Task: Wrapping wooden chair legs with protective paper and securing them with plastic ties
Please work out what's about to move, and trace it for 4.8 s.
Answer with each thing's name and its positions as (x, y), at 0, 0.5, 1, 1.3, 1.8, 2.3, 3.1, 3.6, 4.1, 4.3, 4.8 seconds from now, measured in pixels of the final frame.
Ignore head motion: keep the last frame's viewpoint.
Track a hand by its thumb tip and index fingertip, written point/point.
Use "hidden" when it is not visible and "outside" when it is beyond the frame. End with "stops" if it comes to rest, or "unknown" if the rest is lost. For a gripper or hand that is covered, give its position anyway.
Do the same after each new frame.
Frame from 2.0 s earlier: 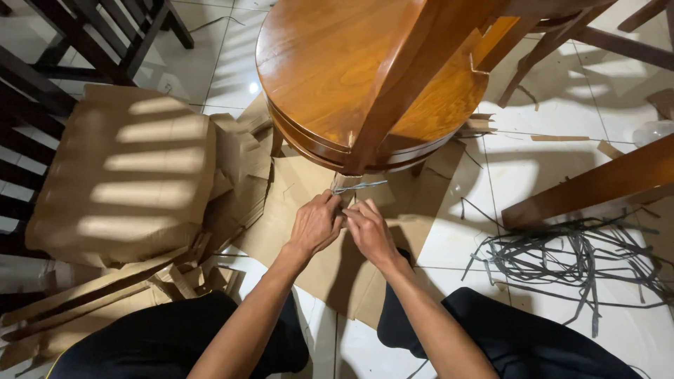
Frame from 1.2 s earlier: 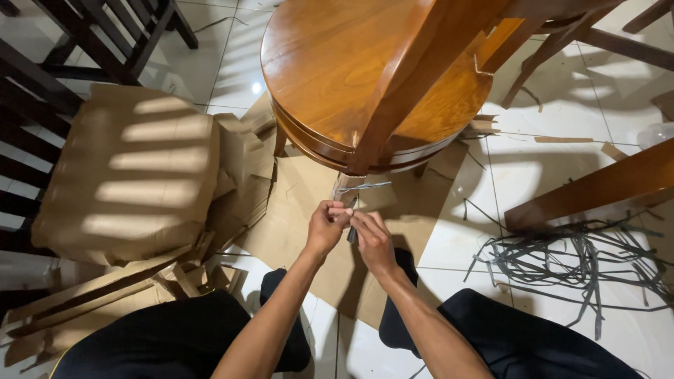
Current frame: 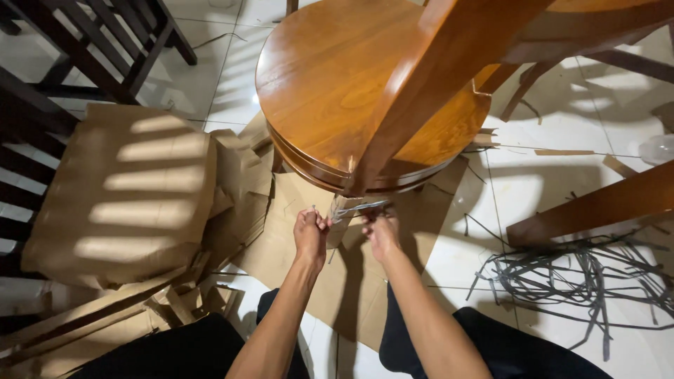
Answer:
left hand: (311, 208)/(311, 210) (309, 205)/(310, 208) (332, 217)/(329, 218) (341, 220)/(338, 227) (346, 218)/(346, 219) (344, 216)/(346, 215) (347, 222)/(343, 220) (346, 224)/(338, 222) stops
right hand: (379, 212)/(375, 210) (356, 220)/(352, 217) (359, 218)/(354, 220) (356, 216)/(358, 223) (357, 220)/(353, 224) (349, 226)/(346, 227) (351, 223)/(350, 219) stops

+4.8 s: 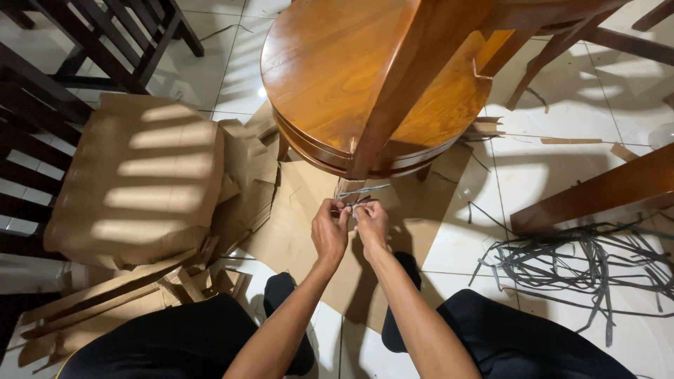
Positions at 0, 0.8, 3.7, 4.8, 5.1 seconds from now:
right hand: (356, 209)/(359, 205) (356, 205)/(358, 201) (416, 246)/(424, 237) (494, 332)/(493, 321) (613, 344)/(610, 341)

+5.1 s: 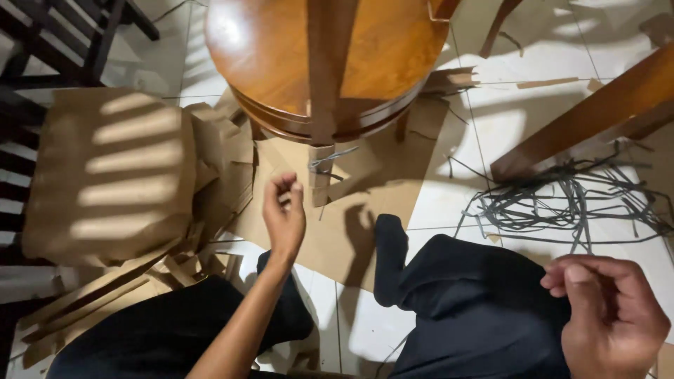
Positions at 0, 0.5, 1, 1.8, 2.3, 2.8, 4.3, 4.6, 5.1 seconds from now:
grey plastic tie: hidden hidden hidden (614, 299) (349, 176) (315, 173) (312, 168) (309, 182) (308, 190)
left hand: (298, 186)/(293, 176) (413, 224)/(417, 223) (485, 233)/(491, 227) (504, 211)/(515, 200) (328, 163)/(334, 168) (316, 181)/(305, 165) (297, 172)/(296, 173) (296, 179)/(299, 186) (299, 200)/(299, 206)
right hand: (576, 272)/(573, 271) (560, 312)/(560, 306) (537, 360)/(549, 366) (665, 272)/(640, 277) (376, 178)/(374, 177) (340, 179)/(341, 176) (334, 185)/(340, 180) (327, 187)/(321, 181) (321, 183)/(319, 185)

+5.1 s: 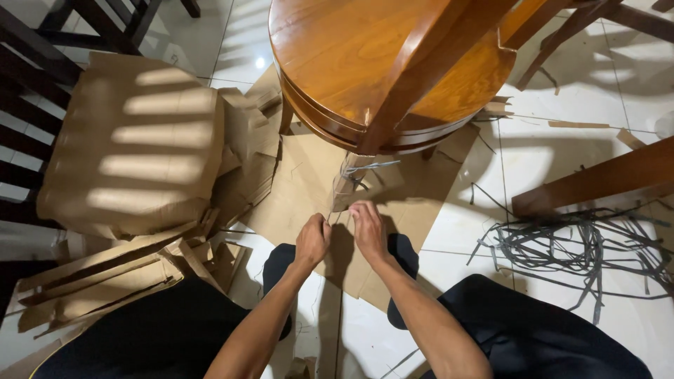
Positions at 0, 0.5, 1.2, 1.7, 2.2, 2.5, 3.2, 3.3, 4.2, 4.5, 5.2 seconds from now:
grey plastic tie: (337, 213) (335, 169) (343, 177) (344, 188) (344, 199) (340, 215) (349, 214) (348, 210) (347, 204) (341, 206) (339, 201)
left hand: (326, 221)/(324, 227) (324, 180)/(326, 186) (335, 176)/(336, 181) (340, 179)/(339, 182) (330, 194)/(330, 198) (323, 214)/(323, 218) (340, 219)/(337, 223) (343, 219)/(340, 223) (346, 194)/(335, 207) (340, 202)/(342, 206) (315, 192)/(316, 190)
right hand: (353, 209)/(350, 210) (373, 181)/(372, 186) (368, 192)/(365, 189) (376, 210)/(375, 205) (367, 210)/(362, 207) (359, 216)/(348, 207) (349, 210)/(344, 201) (345, 208)/(342, 202) (355, 213)/(346, 205) (348, 211)/(342, 204) (374, 196)/(365, 197)

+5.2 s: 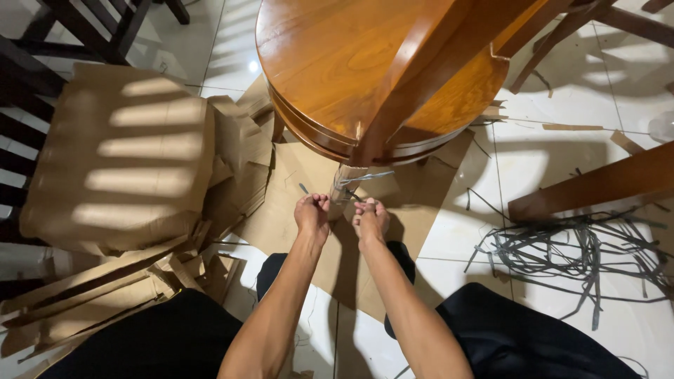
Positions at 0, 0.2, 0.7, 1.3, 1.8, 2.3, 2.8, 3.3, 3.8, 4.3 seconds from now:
grey plastic tie: (337, 203) (339, 204) (346, 201) (345, 201) (347, 207) (349, 206) (348, 207) (348, 204) stops
left hand: (312, 194)/(313, 192) (312, 195)/(313, 193) (340, 199)/(337, 204) (338, 202)/(339, 204) (336, 203)/(332, 206) (337, 208)/(337, 210) (342, 203)/(344, 203) stops
right hand: (373, 198)/(363, 199) (372, 198)/(364, 199) (371, 201)/(364, 199) (350, 204)/(355, 197) (354, 199)/(356, 198) (354, 197)/(355, 197) (352, 201)/(352, 201) stops

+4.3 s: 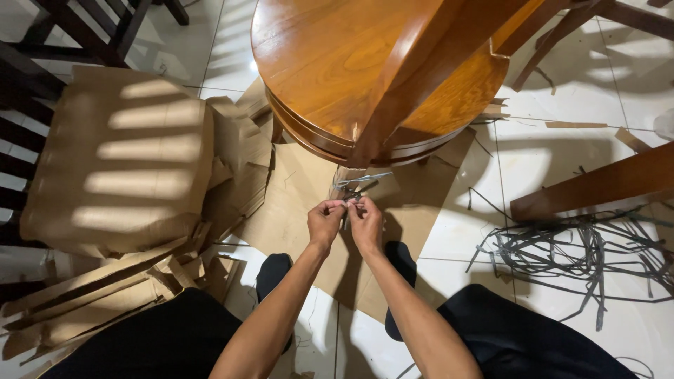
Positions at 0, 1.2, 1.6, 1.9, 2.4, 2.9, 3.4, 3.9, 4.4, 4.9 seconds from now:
grey plastic tie: hidden hidden hidden hidden hidden outside outside (404, 227) (350, 208) (330, 191)
left hand: (345, 208)/(343, 204) (339, 208)/(339, 205) (327, 204)/(328, 205) (311, 218)/(307, 211) (429, 238)/(433, 230) (473, 253)/(472, 244) (466, 252)/(467, 243) (393, 219)/(395, 215) (334, 212)/(324, 187) (335, 208)/(331, 193)
right hand: (348, 207)/(348, 203) (347, 204)/(344, 205) (358, 200)/(354, 200) (374, 215)/(381, 213) outside outside outside (434, 241)/(430, 244) (371, 201)/(373, 206) (354, 211)/(358, 216)

